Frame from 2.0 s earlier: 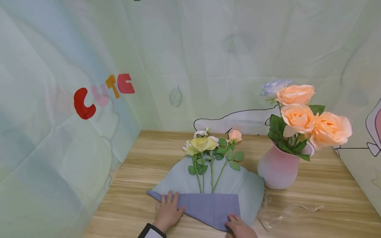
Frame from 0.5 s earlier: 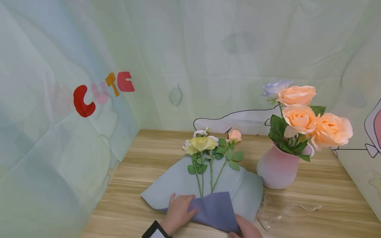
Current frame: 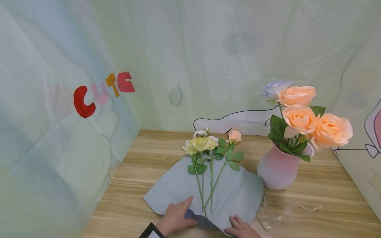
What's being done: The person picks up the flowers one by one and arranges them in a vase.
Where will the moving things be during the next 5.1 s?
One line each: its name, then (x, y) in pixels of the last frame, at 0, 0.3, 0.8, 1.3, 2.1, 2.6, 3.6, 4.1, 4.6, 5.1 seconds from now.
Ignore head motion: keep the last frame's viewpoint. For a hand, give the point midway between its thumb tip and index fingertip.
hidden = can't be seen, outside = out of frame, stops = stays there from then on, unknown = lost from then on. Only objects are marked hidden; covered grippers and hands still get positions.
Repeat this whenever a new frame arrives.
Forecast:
right hand: (218, 233) (217, 231) (216, 224) (217, 221) (217, 224) (215, 220) (216, 215) (215, 192) (214, 181) (212, 178)

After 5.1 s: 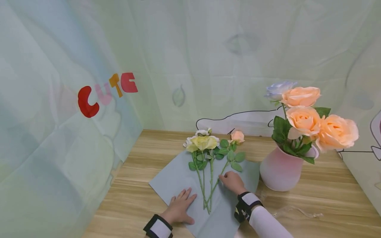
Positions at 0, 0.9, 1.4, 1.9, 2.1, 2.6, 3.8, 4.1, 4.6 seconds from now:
small peach rose with leafy stem: (228, 162) (229, 161) (230, 161) (230, 161) (230, 160) (230, 159) (224, 155) (219, 156) (216, 157)
right hand: (214, 178) (216, 181) (218, 181) (218, 180) (218, 180) (219, 180) (213, 181) (211, 183) (210, 185)

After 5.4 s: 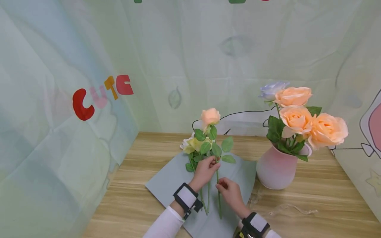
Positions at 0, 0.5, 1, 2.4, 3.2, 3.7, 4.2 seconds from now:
small peach rose with leafy stem: (216, 156) (218, 150) (220, 145) (217, 121) (221, 110) (224, 108) (237, 107)
left hand: (212, 162) (215, 157) (217, 151) (219, 125) (221, 114) (226, 111) (236, 112)
right hand: (209, 182) (212, 177) (214, 172) (224, 146) (234, 133) (239, 128) (245, 129)

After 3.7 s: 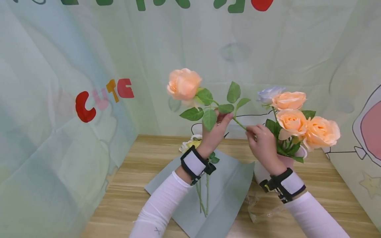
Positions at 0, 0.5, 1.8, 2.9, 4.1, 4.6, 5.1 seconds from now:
small peach rose with leafy stem: (224, 110) (236, 110) (238, 110) (232, 103) (253, 113) (256, 118) (261, 124)
left hand: (225, 113) (235, 115) (239, 114) (233, 105) (251, 121) (254, 126) (257, 132)
right hand: (238, 130) (243, 132) (247, 129) (245, 125) (256, 138) (256, 138) (258, 141)

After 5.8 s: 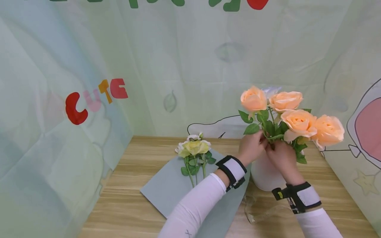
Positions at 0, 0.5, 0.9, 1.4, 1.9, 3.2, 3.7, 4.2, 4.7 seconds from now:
left hand: (259, 137) (256, 139) (253, 143) (254, 140) (256, 140) (257, 138) (244, 139) (221, 148) (198, 159)

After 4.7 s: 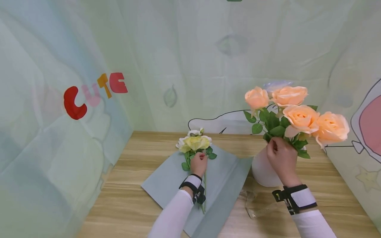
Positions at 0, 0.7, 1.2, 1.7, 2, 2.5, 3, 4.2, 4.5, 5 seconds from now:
yellow flower with thin stem: (196, 155) (196, 155) (196, 156) (197, 155) (198, 153) (203, 151) (211, 148) (227, 147) (231, 145) (235, 144)
left hand: (199, 155) (190, 162) (191, 163) (192, 161) (193, 159) (197, 156) (205, 154) (221, 156) (225, 153) (228, 144)
right hand: (263, 141) (263, 141) (263, 141) (264, 141) (254, 145) (231, 159) (219, 168) (217, 170) (221, 166) (228, 155)

